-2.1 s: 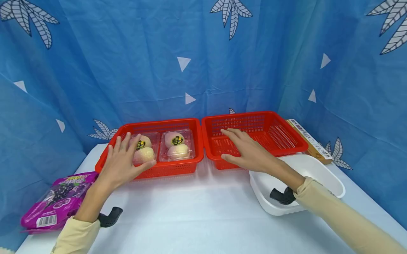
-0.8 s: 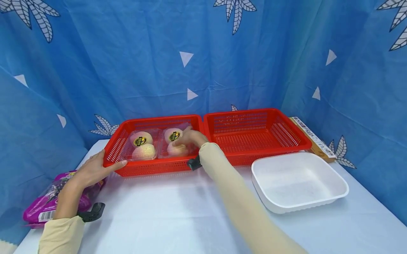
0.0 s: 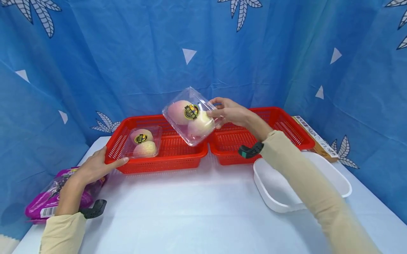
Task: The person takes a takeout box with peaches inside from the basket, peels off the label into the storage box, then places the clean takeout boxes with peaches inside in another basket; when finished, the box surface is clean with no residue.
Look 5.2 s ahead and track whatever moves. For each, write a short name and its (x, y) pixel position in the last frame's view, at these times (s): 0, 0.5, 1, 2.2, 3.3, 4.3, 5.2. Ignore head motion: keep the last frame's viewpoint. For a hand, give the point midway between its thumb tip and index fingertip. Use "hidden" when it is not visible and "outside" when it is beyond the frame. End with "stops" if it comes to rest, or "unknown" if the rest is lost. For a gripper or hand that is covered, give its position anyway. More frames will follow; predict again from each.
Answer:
clear plastic box of two peaches: (191, 116) (210, 186) (205, 191) stops
round black and yellow label: (191, 111) (212, 180) (206, 182) (206, 182) (278, 176) (278, 184) (275, 182)
left hand: (118, 154) (119, 154) (120, 152) (195, 184) stops
right hand: (206, 111) (222, 166) (221, 172) (207, 179) (276, 174) (275, 188) (221, 170)

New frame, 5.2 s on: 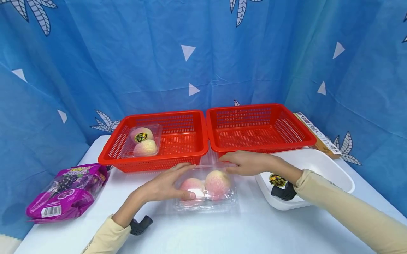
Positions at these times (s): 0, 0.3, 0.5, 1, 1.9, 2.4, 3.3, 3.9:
clear plastic box of two peaches: (206, 189) (205, 189) (206, 191) (217, 202) (266, 113) (267, 126) (266, 130) (266, 130)
left hand: (195, 182) (195, 182) (195, 183) (197, 181) (215, 142) unknown
right hand: (221, 168) (211, 171) (215, 176) (233, 194) (286, 110) (279, 124) unknown

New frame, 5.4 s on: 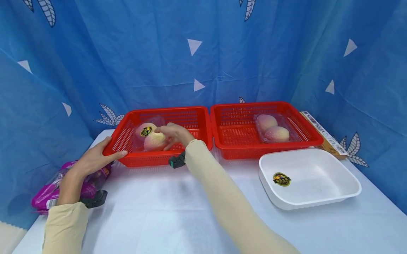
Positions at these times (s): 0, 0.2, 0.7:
clear plastic box of two peaches: (151, 135) (153, 134) (161, 117)
round black and yellow label: (146, 131) (149, 132) (159, 114)
right hand: (158, 131) (163, 133) (176, 113)

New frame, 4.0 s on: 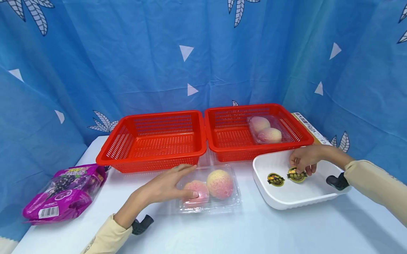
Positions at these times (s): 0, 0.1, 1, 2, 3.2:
clear plastic box of two peaches: (209, 188) (208, 188) (209, 188) (207, 189) (233, 192)
left hand: (197, 182) (197, 181) (196, 181) (195, 182) (196, 144)

